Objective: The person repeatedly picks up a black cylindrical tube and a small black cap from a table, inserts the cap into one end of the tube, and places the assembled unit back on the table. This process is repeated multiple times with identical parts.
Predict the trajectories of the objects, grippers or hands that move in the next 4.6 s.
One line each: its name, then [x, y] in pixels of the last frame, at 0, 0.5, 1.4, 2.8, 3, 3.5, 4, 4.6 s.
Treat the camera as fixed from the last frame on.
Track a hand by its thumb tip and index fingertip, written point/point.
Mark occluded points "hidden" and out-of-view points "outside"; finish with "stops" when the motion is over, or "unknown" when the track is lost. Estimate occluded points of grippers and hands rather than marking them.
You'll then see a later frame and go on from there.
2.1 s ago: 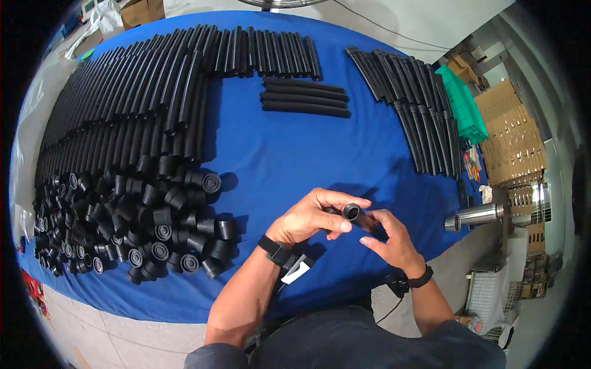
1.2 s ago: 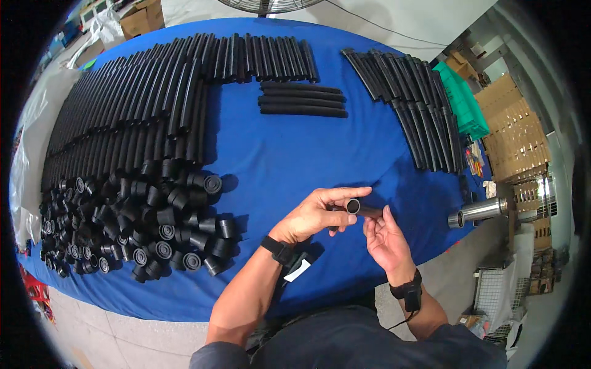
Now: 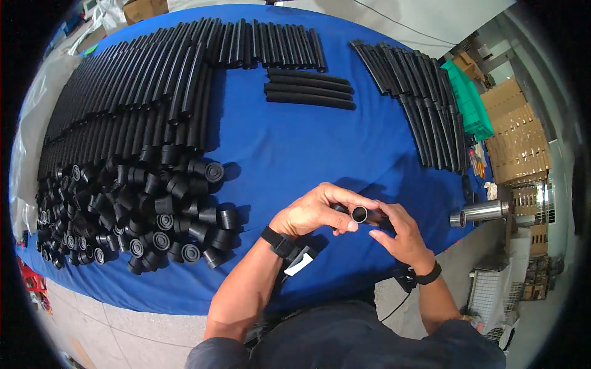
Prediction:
black tube: [374, 218] [374, 215] [374, 215] [331, 209] [330, 211] [324, 208] [331, 210] [333, 222]
black plastic cap: [339, 208] [337, 204] [321, 172] [304, 168] [300, 172] [299, 165] [297, 166] [299, 170]
left hand: [357, 230]/[374, 203] [357, 222]/[372, 198] [299, 149]/[326, 158] [283, 144]/[313, 153] [270, 140]/[308, 146] [280, 135]/[305, 154] [280, 135]/[302, 150] [298, 143]/[306, 144]
right hand: [374, 229]/[379, 206] [372, 224]/[383, 209] [382, 236]/[372, 226] [341, 237]/[345, 207] [345, 245]/[347, 217] [336, 242]/[326, 226] [339, 238]/[347, 208] [350, 240]/[331, 232]

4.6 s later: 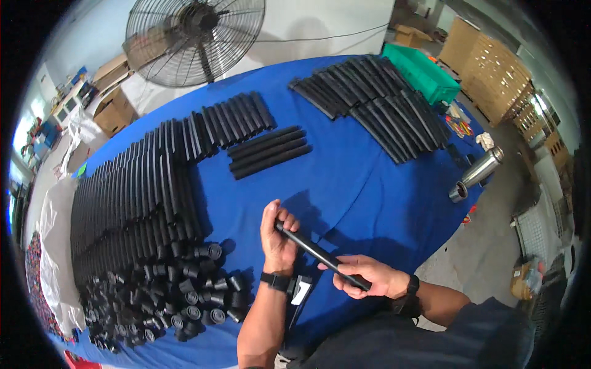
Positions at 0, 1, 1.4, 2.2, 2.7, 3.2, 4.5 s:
black tube: [322, 256] [327, 247] [323, 247] [323, 235] [334, 246] [327, 239] [422, 114]
black plastic cap: [280, 226] [290, 213] hidden hidden [279, 217] [281, 219] [401, 96]
left hand: [270, 205]/[277, 203] [281, 194]/[288, 197] [282, 196]/[286, 206] [288, 198]/[290, 195] [292, 205]/[292, 207] [290, 204]/[290, 207] [303, 209]/[306, 205]
right hand: [341, 266]/[325, 266] [344, 258]/[332, 257] [338, 264]/[330, 258] [340, 253]/[340, 232] [358, 251]/[342, 262] [351, 258]/[347, 256] [418, 129]/[424, 124]

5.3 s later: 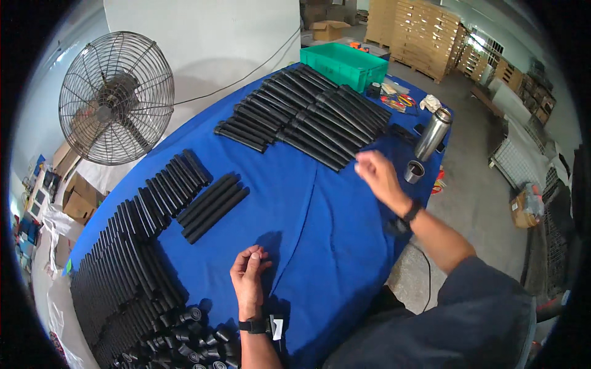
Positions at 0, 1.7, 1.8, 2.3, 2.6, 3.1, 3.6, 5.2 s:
small steel cup: [414, 172] [387, 178] [370, 201] [374, 364] [371, 367] outside [388, 190] [418, 165]
left hand: [254, 253]/[257, 247] [255, 253]/[259, 249] [257, 252]/[261, 247] [258, 252]/[261, 246] [258, 252]/[262, 247] [257, 252]/[260, 247] [254, 253]/[258, 248] [271, 244]/[274, 253]
right hand: [358, 168]/[360, 159] [380, 195]/[389, 163] [369, 224]/[371, 178] outside/[340, 346] [323, 354]/outside outside [388, 210]/[390, 174] [252, 198]/[229, 189]

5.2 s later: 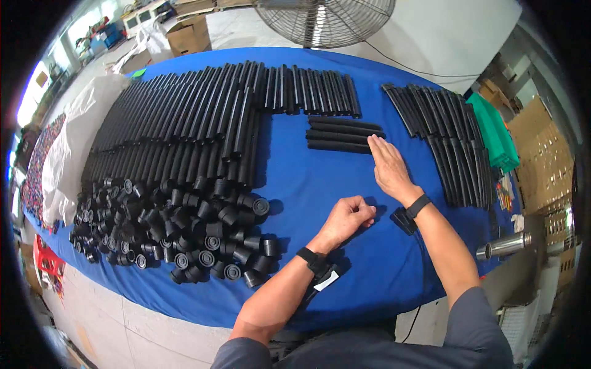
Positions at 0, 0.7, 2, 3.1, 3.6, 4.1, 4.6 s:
black tube: [344, 147] [362, 203] [361, 205] [393, 246] [405, 233] [394, 234] [399, 241]
black plastic cap: [260, 207] [260, 207] [359, 195] [358, 229] [356, 219] [363, 226] [363, 228]
left hand: [373, 208]/[367, 217] [374, 224]/[368, 218] [351, 176]/[361, 182] [372, 249]/[393, 228] [375, 232]/[389, 207] [384, 242]/[398, 215] [379, 245]/[397, 222]
right hand: [380, 161]/[373, 137] [370, 223]/[380, 215] [370, 231]/[384, 221] [386, 256]/[400, 240] [394, 251]/[401, 234] [405, 234]/[396, 243] [396, 251]/[405, 236]

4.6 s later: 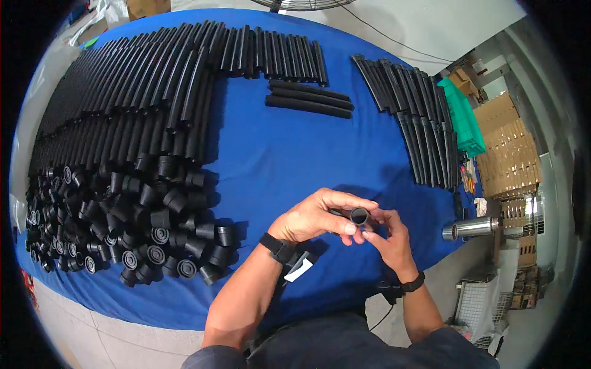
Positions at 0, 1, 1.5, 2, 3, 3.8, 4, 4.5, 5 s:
black tube: [370, 222] [369, 207] [363, 214] [366, 214] [325, 219] [325, 225] [321, 223] [315, 218] [334, 234]
black plastic cap: [336, 212] [329, 195] [323, 181] [321, 184] [301, 174] [298, 180] [294, 179] [290, 179] [308, 185]
left hand: [352, 229]/[371, 204] [333, 171]/[349, 172] [309, 157]/[331, 169] [304, 155]/[332, 170] [283, 149]/[306, 166] [268, 142]/[303, 159] [267, 146]/[298, 162] [268, 150]/[293, 167] [308, 157]/[314, 166]
right hand: [365, 233]/[375, 216] [366, 230]/[365, 222] [365, 239]/[371, 229] [372, 235]/[370, 229] [338, 243]/[328, 231] [337, 257]/[332, 234] [328, 256]/[328, 229] [326, 255]/[331, 227] [352, 246]/[328, 252]

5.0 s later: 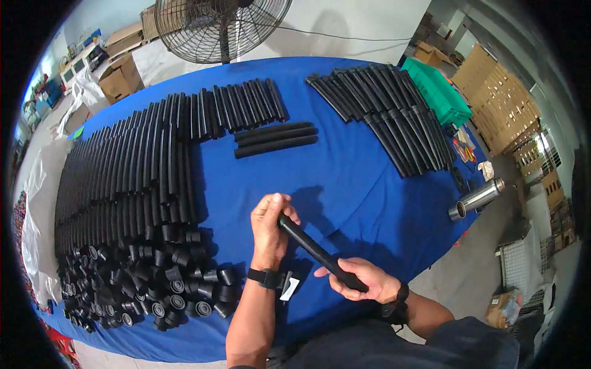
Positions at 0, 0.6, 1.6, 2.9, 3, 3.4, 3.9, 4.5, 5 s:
black tube: [320, 254] [326, 239] [332, 238] [326, 244] [325, 244] [324, 241] [323, 249] stops
black plastic cap: [280, 219] [291, 208] [292, 202] [289, 209] [289, 209] [288, 211] [283, 213] [280, 212] [277, 214]
left hand: [277, 194]/[287, 199] [310, 203]/[309, 207] [309, 191]/[309, 200] [304, 199]/[305, 205] [302, 200]/[303, 205] [307, 202]/[304, 208] [296, 202]/[297, 210] [292, 199]/[292, 204] [291, 200]/[291, 207]
right hand: [342, 259]/[323, 270] [345, 267]/[342, 251] [353, 264]/[345, 259] [347, 273]/[337, 268] [346, 274]/[336, 269] [345, 272]/[343, 261] [345, 274]/[333, 269] stops

